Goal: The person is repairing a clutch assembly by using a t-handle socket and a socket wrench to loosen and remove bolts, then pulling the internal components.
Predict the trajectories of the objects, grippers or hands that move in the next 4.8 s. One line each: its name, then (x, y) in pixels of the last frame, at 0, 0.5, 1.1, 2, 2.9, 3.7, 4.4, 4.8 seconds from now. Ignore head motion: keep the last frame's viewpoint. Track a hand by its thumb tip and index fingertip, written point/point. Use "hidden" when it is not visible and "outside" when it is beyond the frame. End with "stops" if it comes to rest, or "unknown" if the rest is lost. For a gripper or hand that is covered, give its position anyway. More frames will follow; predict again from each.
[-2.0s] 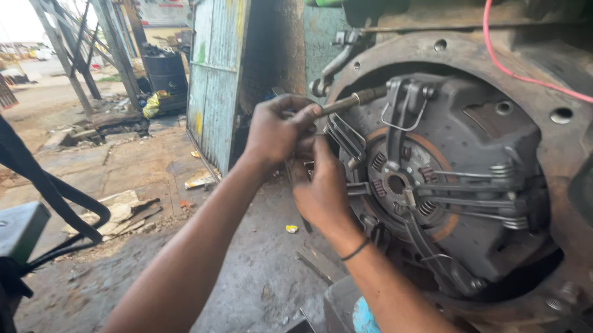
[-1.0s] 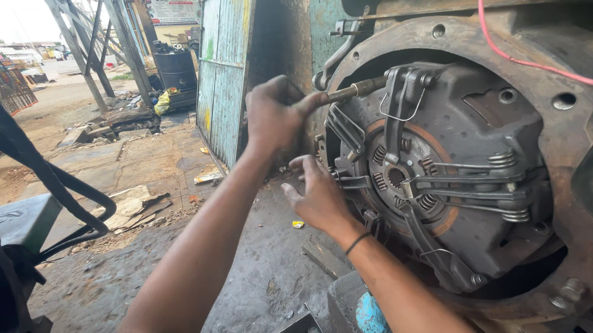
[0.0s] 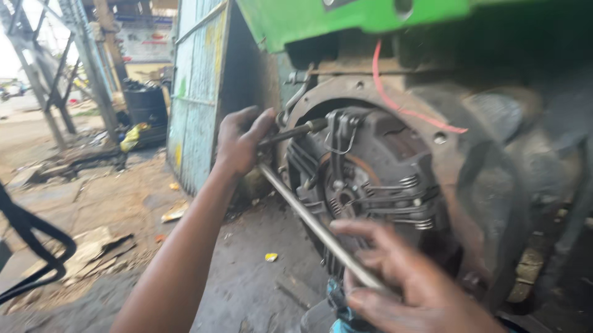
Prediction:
steel T-handle socket wrench: (261, 153) (260, 152) (249, 141) (251, 150) (249, 145) (250, 146) (247, 148) (244, 142)
left hand: (273, 115)/(271, 128) (257, 106)/(273, 132) (250, 135)/(243, 143) (228, 145)/(209, 122) (291, 213)/(297, 233) (238, 163)/(244, 155) (251, 147)/(267, 164) (283, 171)/(281, 165)
right hand: (346, 297)/(334, 253) (306, 192)/(308, 183) (268, 121)/(271, 99) (279, 149)/(281, 138) (284, 138)/(282, 133) (282, 132)/(280, 128) (280, 138)/(281, 133) (272, 142)/(272, 134)

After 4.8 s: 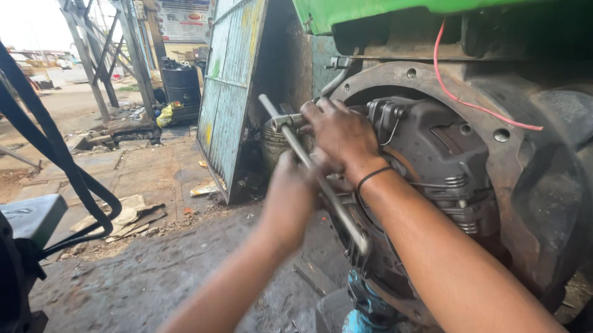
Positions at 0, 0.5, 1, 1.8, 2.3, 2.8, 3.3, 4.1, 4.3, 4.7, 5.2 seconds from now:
steel T-handle socket wrench: (283, 123) (285, 119) (285, 131) (286, 124) (287, 118) (301, 127) (288, 124) (284, 128) (284, 131) (286, 134) (301, 121)
left hand: (323, 158)/(320, 151) (379, 234)/(337, 185) (302, 1)/outside (376, 235)/(396, 237) (350, 10)/(356, 3) (321, 31)/(292, 33) (299, 98)/(283, 102) (269, 121)/(279, 160) (299, 178)/(317, 215) (330, 217)/(331, 180) (333, 135)/(317, 125)
right hand: (310, 126)/(311, 117) (321, 125)/(311, 111) (319, 125)/(313, 114) (321, 118)/(320, 110) (324, 116)/(321, 110) (322, 124)/(321, 115) (320, 124)/(320, 116) (313, 125)/(315, 118) (313, 124)/(317, 126) (313, 129)/(317, 125) (310, 130)/(314, 113)

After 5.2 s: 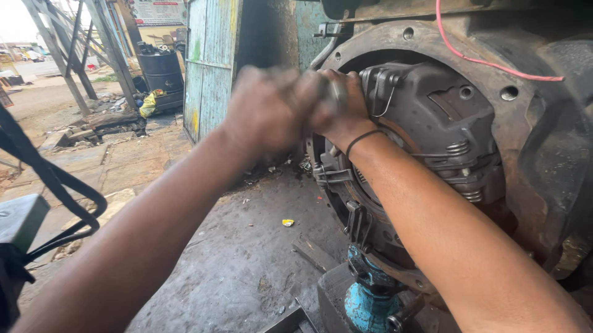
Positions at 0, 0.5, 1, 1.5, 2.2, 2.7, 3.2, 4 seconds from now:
steel T-handle socket wrench: (292, 93) (270, 111) (279, 105) (273, 105) (272, 99) (269, 106) (265, 105) (272, 112)
left hand: (327, 105)/(310, 95) (246, 94)/(258, 95) (340, 196)/(326, 191) (288, 16)/(259, 33) (282, 114)/(264, 97) (279, 108)/(279, 121) (348, 178)/(308, 126) (249, 59)/(250, 100)
right hand: (303, 103)/(305, 85) (307, 103)/(310, 106) (310, 98)/(309, 100) (304, 94)/(307, 95) (303, 84)/(306, 85) (278, 102)/(275, 85) (274, 100)/(280, 96) (283, 108)/(293, 104)

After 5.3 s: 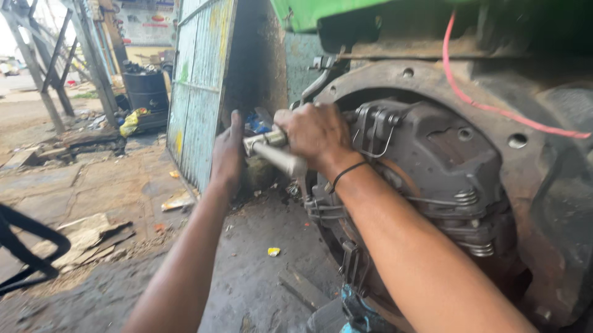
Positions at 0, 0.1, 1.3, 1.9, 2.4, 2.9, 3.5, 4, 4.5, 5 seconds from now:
steel T-handle socket wrench: (257, 144) (259, 145) (271, 147) (274, 156) (267, 164) (269, 144) (250, 124) (342, 151) (271, 152) (258, 139)
left hand: (238, 118)/(250, 133) (237, 124)/(249, 127) (280, 139)/(282, 120) (274, 144)/(284, 119) (280, 153)/(273, 144) (274, 137)/(273, 122) (395, 117)/(418, 83) (335, 142)/(332, 138) (299, 84)/(299, 89) (216, 86)/(216, 98)
right hand: (267, 138)/(285, 134) (269, 136)/(286, 133) (298, 112)/(301, 106) (296, 147)/(296, 111) (291, 164)/(289, 120) (281, 144)/(283, 91) (296, 130)/(299, 106) (294, 136)/(301, 119) (268, 143)/(276, 128) (263, 135)/(278, 141)

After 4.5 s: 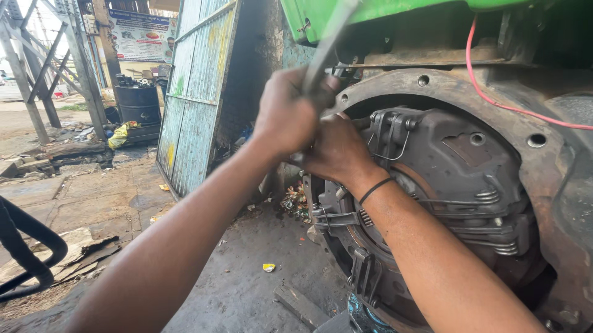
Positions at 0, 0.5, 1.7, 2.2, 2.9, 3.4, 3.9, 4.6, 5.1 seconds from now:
steel T-handle socket wrench: (296, 153) (280, 141) (279, 146) (295, 123) (286, 129) (282, 138) (286, 141) (281, 139) (287, 139)
left hand: (331, 88)/(331, 93) (242, 89)/(238, 102) (274, 33)/(260, 48) (303, 86)/(289, 98) (279, 87)/(280, 88) (253, 17)/(273, 52) (245, 44)/(262, 41) (476, 213)/(469, 192) (342, 273)/(335, 288)
right hand: (292, 145)/(298, 131) (288, 137)/(302, 143) (310, 143)/(308, 137) (302, 126)/(306, 120) (291, 135)/(294, 97) (278, 139)/(290, 129) (282, 135)/(291, 135) (279, 140)/(285, 132) (289, 134)/(296, 130)

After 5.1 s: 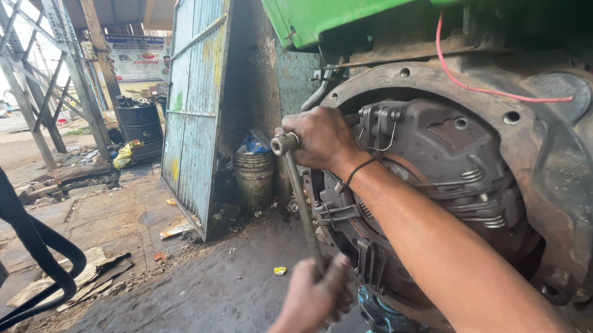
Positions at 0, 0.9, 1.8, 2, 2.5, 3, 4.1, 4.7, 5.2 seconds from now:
steel T-handle socket wrench: (284, 144) (281, 154) (281, 144) (282, 146) (265, 162) (270, 166) (253, 243) (318, 257) (343, 258)
round metal clutch pressure plate assembly: (415, 190) (415, 190) (415, 190) (415, 190) (415, 190) (415, 190) (408, 209) (410, 210) hidden
left hand: (346, 268)/(340, 283) outside (436, 320)/(448, 310) (433, 81)/(436, 42) (220, 137)/(222, 127) (285, 150)/(279, 164) (232, 236)/(246, 241) (306, 246)/(319, 261) (330, 247)/(347, 258)
right hand: (285, 140)/(291, 135) (299, 154)/(294, 147) (287, 141)/(298, 140) (296, 119)/(293, 111) (283, 156)/(286, 151) (286, 157)/(293, 155) (337, 125)/(341, 125) (351, 140)/(352, 143) unknown

